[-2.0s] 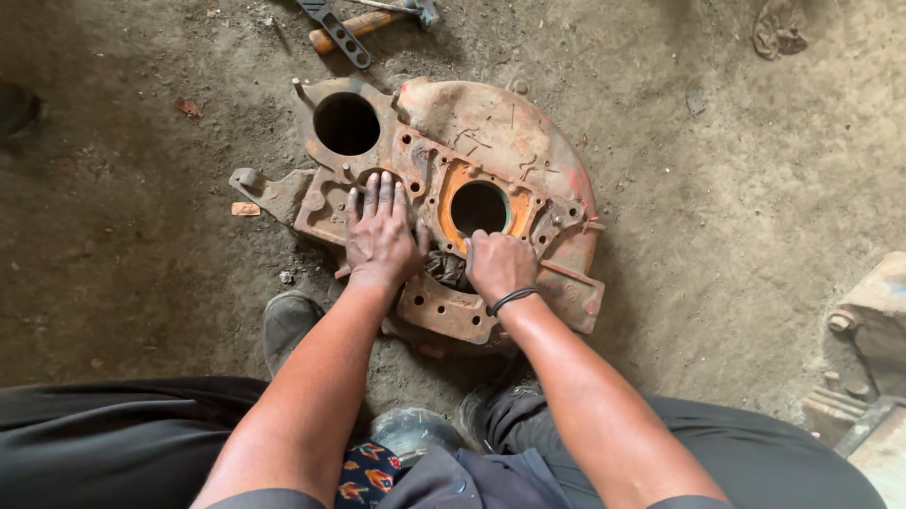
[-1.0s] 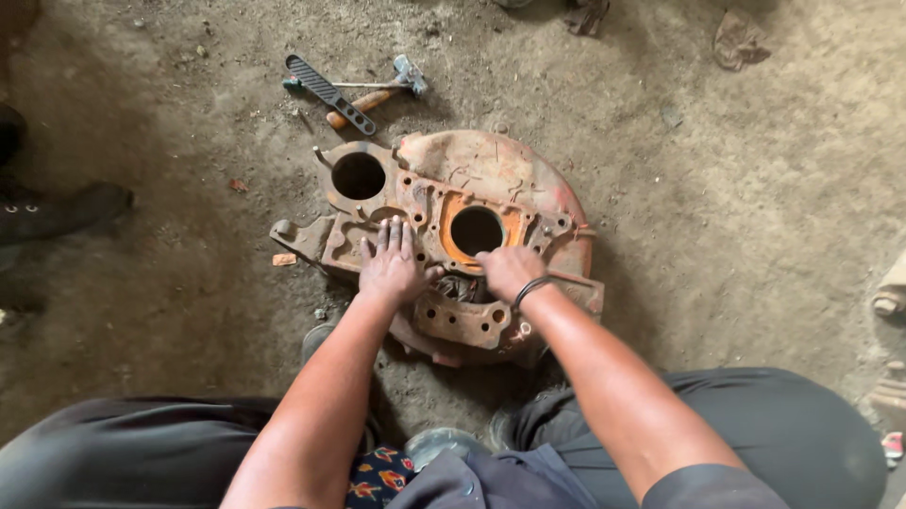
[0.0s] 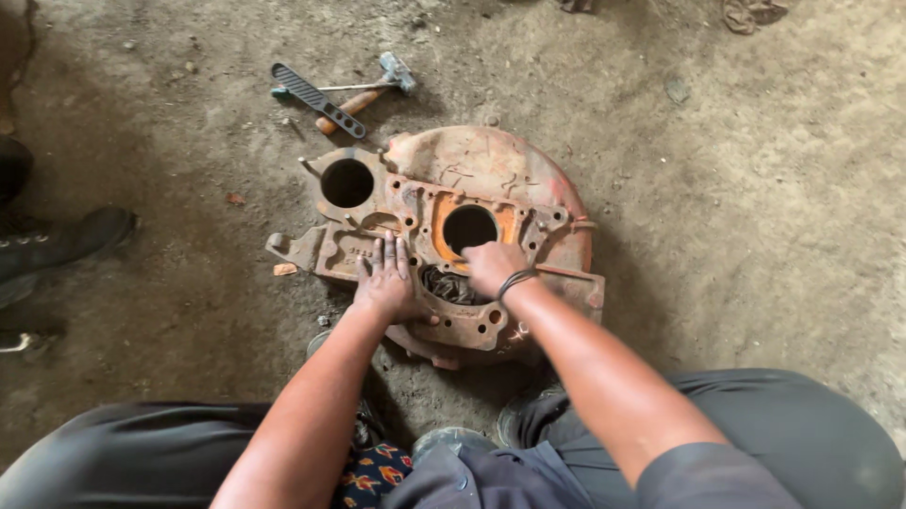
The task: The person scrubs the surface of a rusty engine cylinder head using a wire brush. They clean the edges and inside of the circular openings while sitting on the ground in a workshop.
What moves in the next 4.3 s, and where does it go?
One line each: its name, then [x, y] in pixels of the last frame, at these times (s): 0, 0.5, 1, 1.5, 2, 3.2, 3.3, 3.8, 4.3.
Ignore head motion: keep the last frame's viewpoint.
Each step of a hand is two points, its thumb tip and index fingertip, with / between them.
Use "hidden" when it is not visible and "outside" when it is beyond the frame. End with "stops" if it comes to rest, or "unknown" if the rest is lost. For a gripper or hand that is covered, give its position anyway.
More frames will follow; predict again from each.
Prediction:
small dark metal scraper blade: hidden hidden hidden hidden [517, 260] [522, 256] [530, 248] [513, 250] [527, 235]
right hand: [475, 267]/[474, 265] [515, 263]/[514, 261] [515, 264]/[511, 265] [518, 263]/[518, 261] [506, 241]/[498, 238] [506, 254]/[507, 256] [514, 247]/[516, 246] [502, 250]/[503, 246] [512, 239]/[515, 237]

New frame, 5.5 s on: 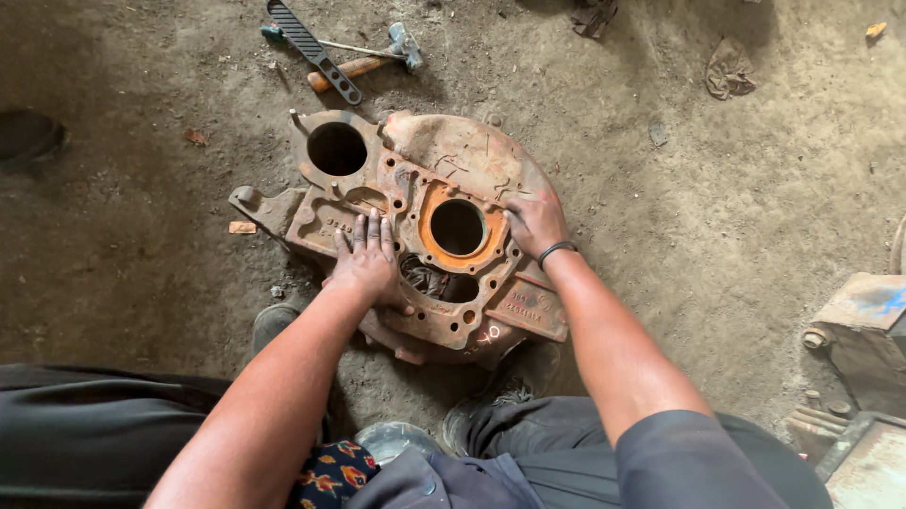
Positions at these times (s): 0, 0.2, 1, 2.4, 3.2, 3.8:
small dark metal scraper blade: [514, 213] [512, 238] [515, 223] [514, 217] [521, 234] [506, 242]
right hand: [507, 214]/[508, 215] [499, 236]/[500, 231] [501, 227]/[500, 220] [505, 219]/[506, 216] [503, 233]/[509, 236] [495, 241]/[499, 239]

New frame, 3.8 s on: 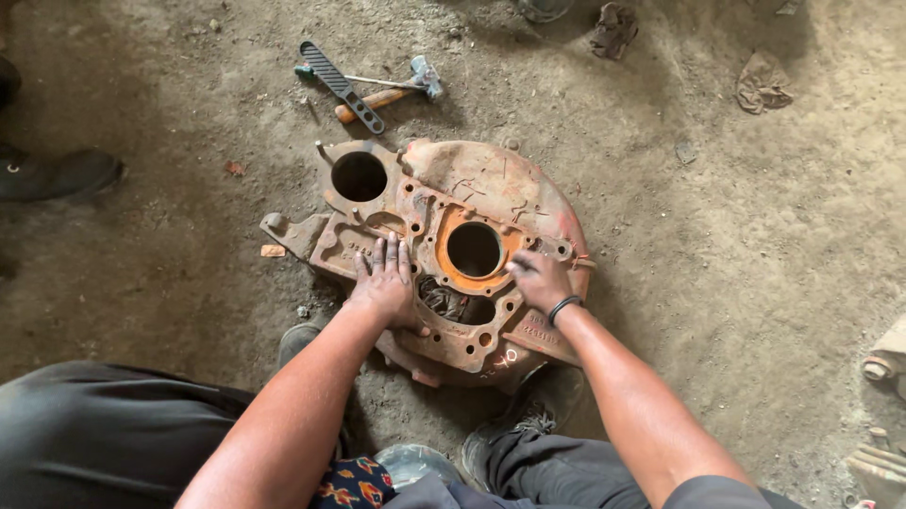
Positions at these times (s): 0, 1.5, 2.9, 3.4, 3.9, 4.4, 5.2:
small dark metal scraper blade: [522, 264] [523, 278] [535, 239] [535, 231] [535, 233] [532, 246] [542, 238]
right hand: [511, 263]/[515, 261] [507, 282]/[507, 275] [523, 239]/[526, 238] [516, 233]/[518, 229] [519, 236]/[519, 230] [517, 245]/[517, 241] [522, 233]/[526, 233]

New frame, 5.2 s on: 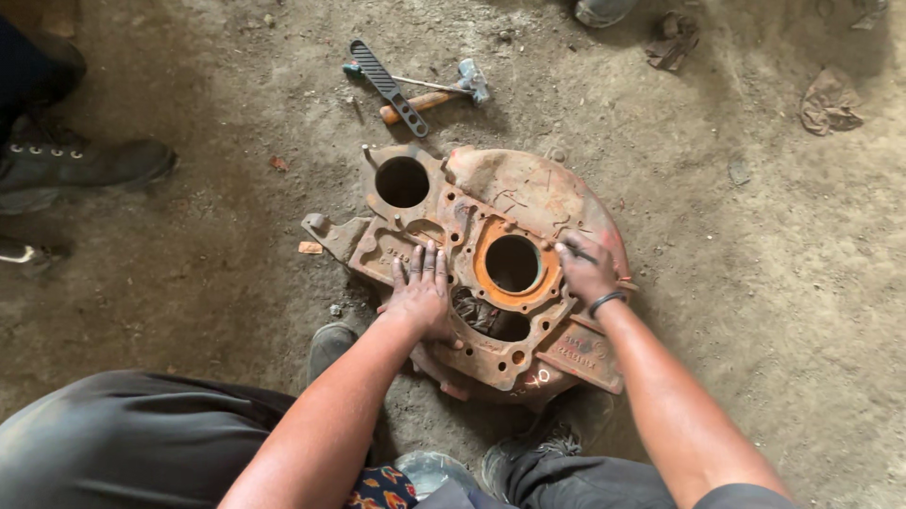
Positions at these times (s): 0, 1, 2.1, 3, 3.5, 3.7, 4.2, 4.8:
small dark metal scraper blade: [579, 253] [548, 245] [517, 246] [502, 255] [505, 254] [504, 265] [495, 253] [487, 246]
right hand: [559, 247]/[562, 247] [536, 238]/[538, 243] [508, 242]/[512, 243] [496, 250]/[498, 257] [497, 247]/[497, 251] [490, 260]/[498, 266] [486, 254]/[490, 261] [484, 248]/[487, 257]

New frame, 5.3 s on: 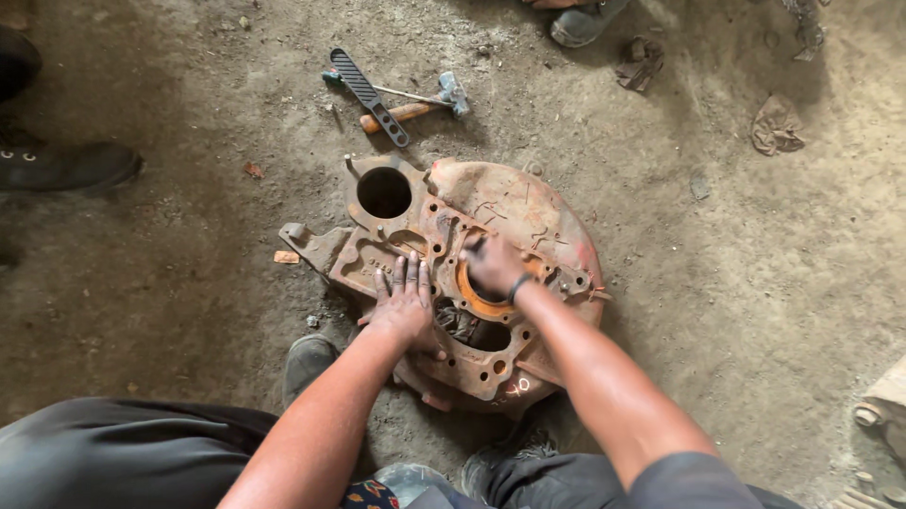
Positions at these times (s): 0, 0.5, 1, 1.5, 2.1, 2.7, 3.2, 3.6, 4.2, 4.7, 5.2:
small dark metal scraper blade: [473, 250] [479, 285] [490, 290] [489, 300] [503, 304] [496, 305] [496, 300] [492, 308] [494, 294] [484, 262] [492, 256]
right hand: [464, 252]/[468, 258] [468, 280]/[469, 285] [475, 291]/[482, 294] [483, 302]/[481, 302] [499, 307]/[492, 302] [484, 297]/[492, 299] [482, 294]/[491, 298] [477, 297]/[486, 299] [477, 289]/[485, 292] [471, 263]/[472, 263] [474, 252]/[475, 254]

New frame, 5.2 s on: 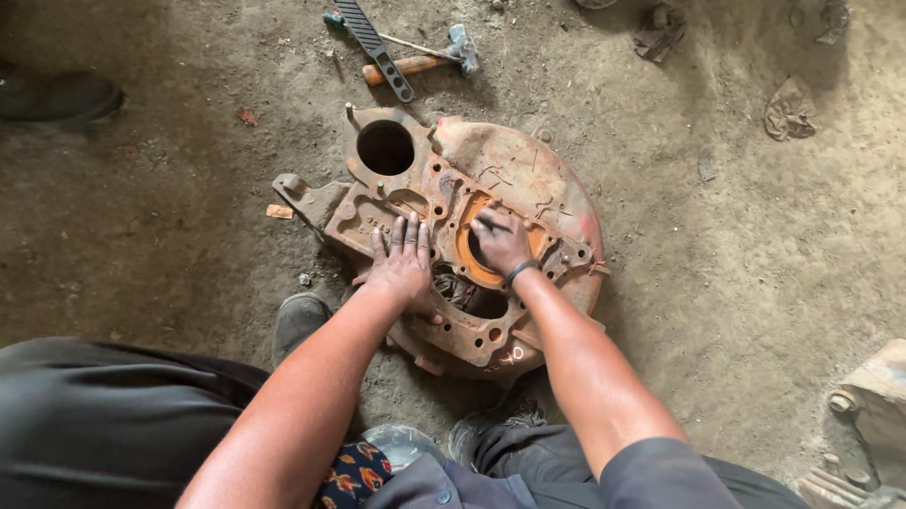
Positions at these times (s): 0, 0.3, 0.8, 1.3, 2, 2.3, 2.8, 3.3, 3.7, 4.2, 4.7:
small dark metal scraper blade: [491, 225] [486, 232] [485, 227] [506, 204] [504, 211] [486, 235] [486, 229] [493, 221] [487, 225] [480, 242] [473, 241]
right hand: [473, 220]/[474, 222] [477, 227]/[475, 230] [477, 222]/[477, 225] [495, 200]/[496, 203] [484, 211]/[484, 213] [478, 228]/[478, 242] [479, 220]/[483, 225] [478, 220]/[478, 224] [472, 226]/[473, 224] [470, 239]/[470, 235] [469, 241]/[467, 244]

